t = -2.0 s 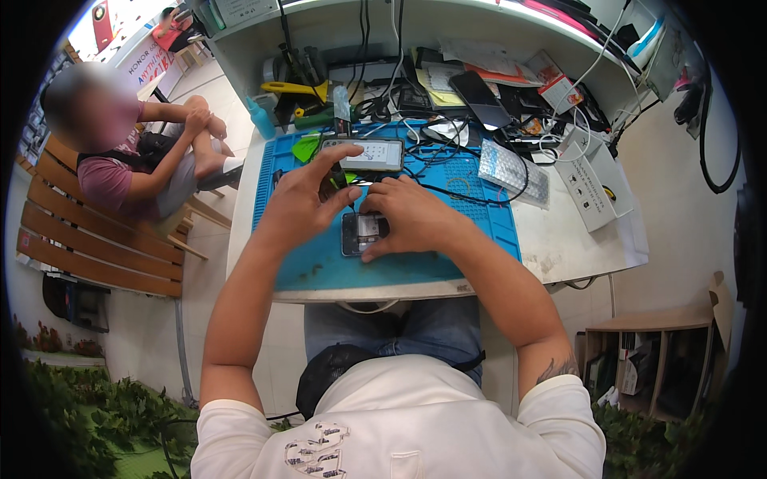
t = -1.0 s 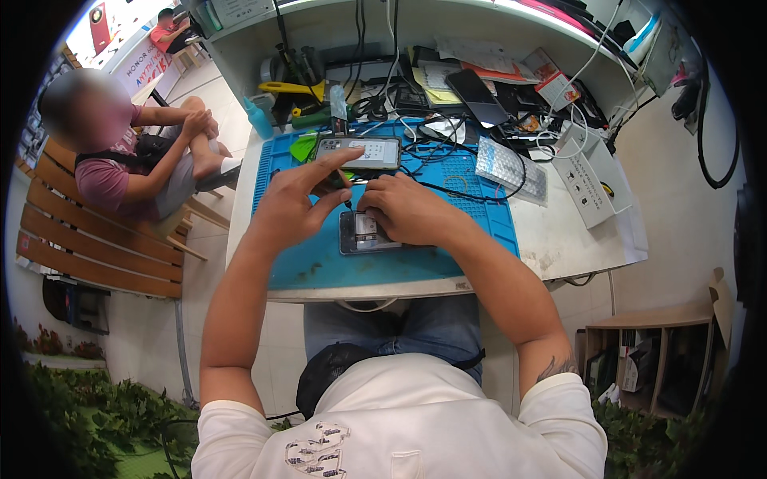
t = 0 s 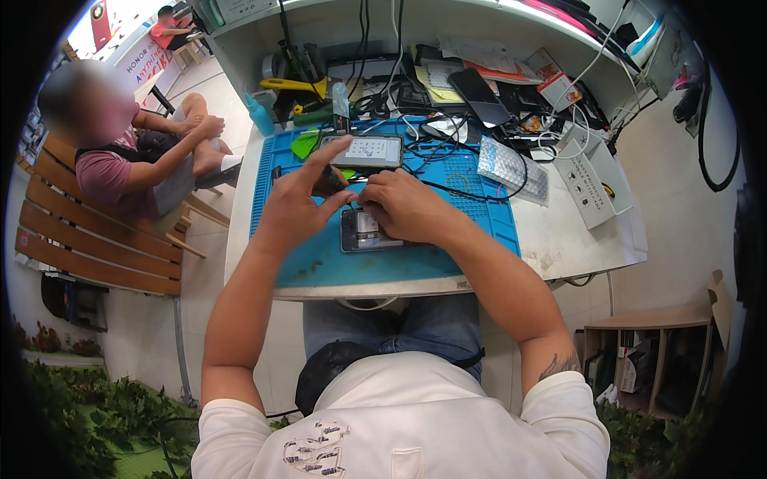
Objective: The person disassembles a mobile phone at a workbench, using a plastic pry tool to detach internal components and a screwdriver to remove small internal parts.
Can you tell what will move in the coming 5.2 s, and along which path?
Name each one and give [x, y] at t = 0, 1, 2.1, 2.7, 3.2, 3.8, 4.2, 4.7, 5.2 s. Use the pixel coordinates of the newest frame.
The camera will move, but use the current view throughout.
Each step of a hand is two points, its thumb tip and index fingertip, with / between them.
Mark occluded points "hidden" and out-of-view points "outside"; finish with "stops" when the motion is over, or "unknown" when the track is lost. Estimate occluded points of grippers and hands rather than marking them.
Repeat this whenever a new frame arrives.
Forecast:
black and green precision screwdriver: [336, 176] [316, 182] [328, 179] [325, 181] [323, 180] [320, 180] [308, 183] stops
left hand: [351, 201]/[344, 137] [336, 195]/[321, 146] [340, 196]/[347, 151] [347, 197]/[348, 147] [337, 195]/[340, 142] [339, 197]/[333, 141] [334, 196]/[313, 141] [341, 206]/[324, 153] [333, 198]/[309, 156]
right hand: [372, 214]/[364, 206] [374, 173]/[372, 167] [371, 253]/[368, 211] [371, 211]/[367, 208] [363, 213]/[358, 209] [357, 215]/[355, 207] [362, 189]/[364, 183] [386, 153]/[389, 150] [365, 252]/[364, 212]

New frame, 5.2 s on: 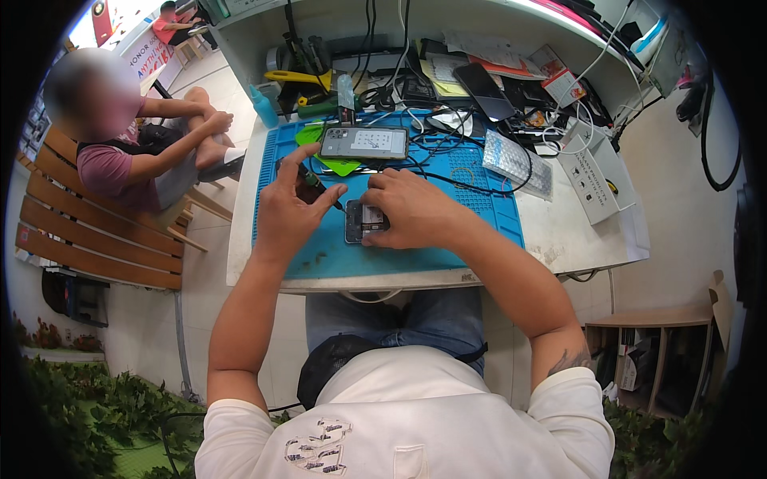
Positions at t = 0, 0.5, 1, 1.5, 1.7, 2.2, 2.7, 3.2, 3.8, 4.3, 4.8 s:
black and green precision screwdriver: [313, 181] [338, 182] [334, 181] [334, 178] [332, 180] [329, 179] [330, 183] [314, 187] [314, 189] [329, 194] [330, 189]
left hand: [338, 190]/[314, 147] [356, 199]/[354, 159] [344, 195]/[348, 158] [348, 196]/[355, 149] [346, 196]/[355, 142] [344, 199]/[351, 146] [346, 210]/[349, 146] [335, 203]/[319, 145] [339, 204]/[322, 152] [345, 206]/[349, 161] [345, 209]/[350, 161]
right hand: [370, 244]/[369, 204] [370, 245]/[371, 206] [369, 245]/[371, 207] [370, 246]/[371, 208] [370, 245]/[372, 208] [366, 225]/[363, 209] [363, 243]/[364, 211] [370, 181]/[373, 175] [383, 148]/[390, 144] [380, 245]/[375, 202] [378, 244]/[375, 203]

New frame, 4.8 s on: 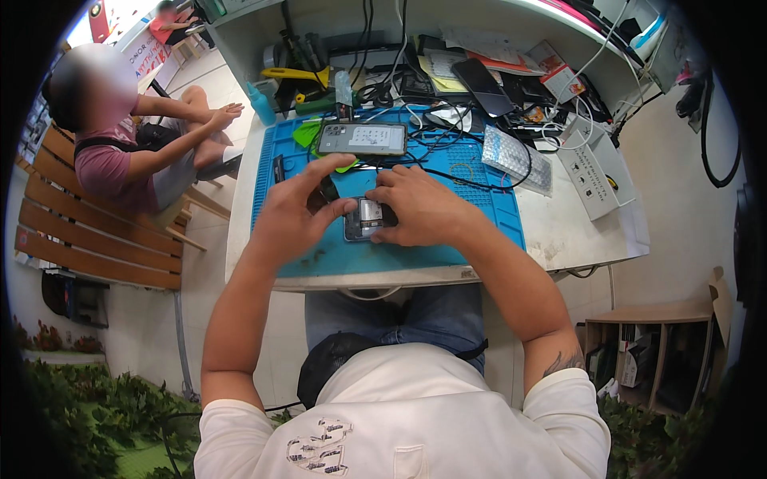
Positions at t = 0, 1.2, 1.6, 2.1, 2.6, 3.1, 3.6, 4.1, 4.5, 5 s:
opened smartphone body: [375, 216] [375, 216] [375, 216] [375, 216] [375, 216] [375, 216] [375, 216] [397, 233] [388, 236] [372, 239]
black and green precision screwdriver: [327, 187] [328, 191] [321, 189] [282, 175] [271, 180] [297, 195] [322, 198] hidden hidden hidden
left hand: [343, 206]/[347, 158] [343, 213]/[351, 160] [341, 211]/[336, 149] [312, 183]/[278, 128] [298, 185]/[262, 136] [310, 210]/[302, 155] [325, 208]/[320, 171] [350, 221]/[348, 196] [346, 222]/[344, 202] [353, 223]/[346, 199]
right hand: [376, 242]/[373, 200] [375, 234]/[369, 202] [369, 224]/[360, 210] [355, 223]/[358, 217] [353, 227]/[357, 214] [380, 142]/[383, 131] [392, 217]/[398, 180] [393, 250]/[407, 212] [388, 251]/[397, 224] [383, 252]/[390, 232]

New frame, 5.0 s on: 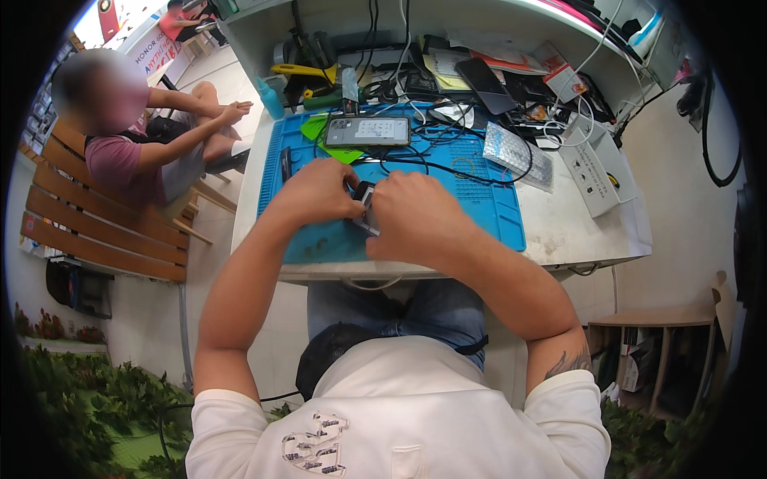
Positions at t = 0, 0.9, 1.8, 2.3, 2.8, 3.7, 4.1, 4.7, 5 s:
opened smartphone body: [369, 213] [375, 212] [390, 206] [387, 206] [390, 177] [394, 170] [406, 164] [405, 164] [397, 200]
small black phone speaker module: [361, 195] hidden [334, 143] [353, 135] stops
left hand: [357, 213]/[350, 191] [357, 215]/[354, 189] [329, 158]/[335, 132] [333, 148]/[333, 140] [353, 185]/[367, 167] [378, 182]/[382, 163] [394, 176]/[396, 159] [385, 195]/[384, 160] [323, 196]/[313, 178]
right hand: [385, 241]/[393, 221] [382, 248]/[401, 216] [405, 234]/[400, 187] [407, 232]/[398, 184] [405, 214]/[396, 152] [408, 209]/[397, 147] [413, 209]/[401, 146] [413, 206]/[405, 144] [416, 225]/[408, 178]

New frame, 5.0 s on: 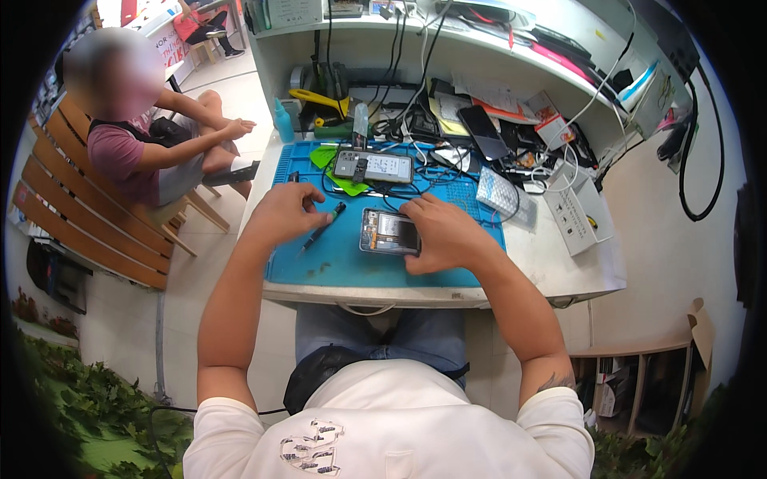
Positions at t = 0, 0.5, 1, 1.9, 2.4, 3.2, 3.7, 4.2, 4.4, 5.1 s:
opened smartphone body: [397, 234] [393, 240] [392, 240] [394, 242] [380, 244] [384, 239] [380, 240] [388, 240] stops
left hand: [328, 223]/[318, 204] [319, 235]/[318, 216] [362, 202]/[367, 191] [358, 186]/[360, 175] [343, 189]/[342, 172] [355, 201]/[353, 183] [312, 171]/[312, 155] [286, 169]/[283, 165] [291, 151]/[287, 148] [351, 138]/[346, 136]
right hand: [412, 257]/[407, 213] [407, 262]/[406, 224] [406, 264]/[407, 225] [401, 266]/[404, 226] [382, 261]/[364, 229] [381, 261]/[370, 238] [383, 260]/[371, 238] [395, 263]/[380, 245] [399, 264]/[382, 246] [400, 267]/[382, 251]

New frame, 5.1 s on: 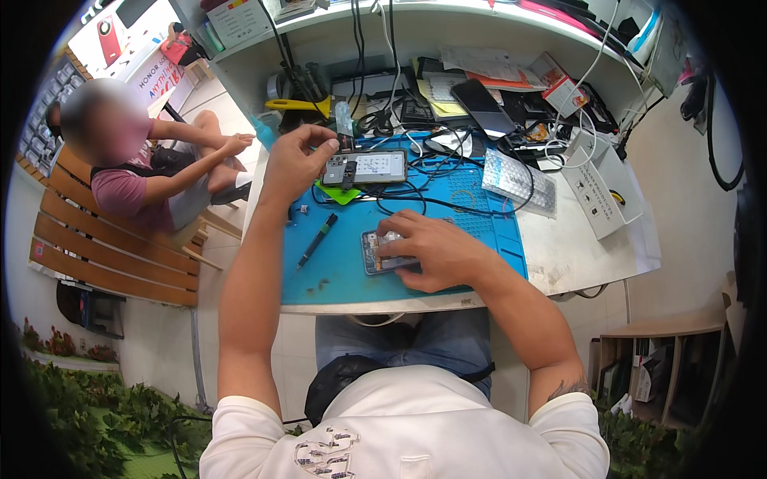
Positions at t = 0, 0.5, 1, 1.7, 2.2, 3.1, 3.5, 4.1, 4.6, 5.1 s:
left hand: [335, 142]/[331, 139] [354, 153]/[351, 147] [360, 259]/[363, 249] [355, 228]/[360, 212] [360, 227]/[361, 209] [352, 226]/[356, 205] [354, 228]/[357, 206] [370, 221]/[371, 203] [384, 227]/[384, 201] [376, 214]/[379, 197]
right hand: [405, 273]/[383, 258] [404, 273]/[380, 254] [403, 272]/[378, 235] [402, 271]/[387, 243] [401, 271]/[394, 247] [401, 271]/[409, 251] [402, 273]/[417, 254] [403, 271]/[422, 254] [402, 272]/[422, 254] [401, 272]/[416, 254]

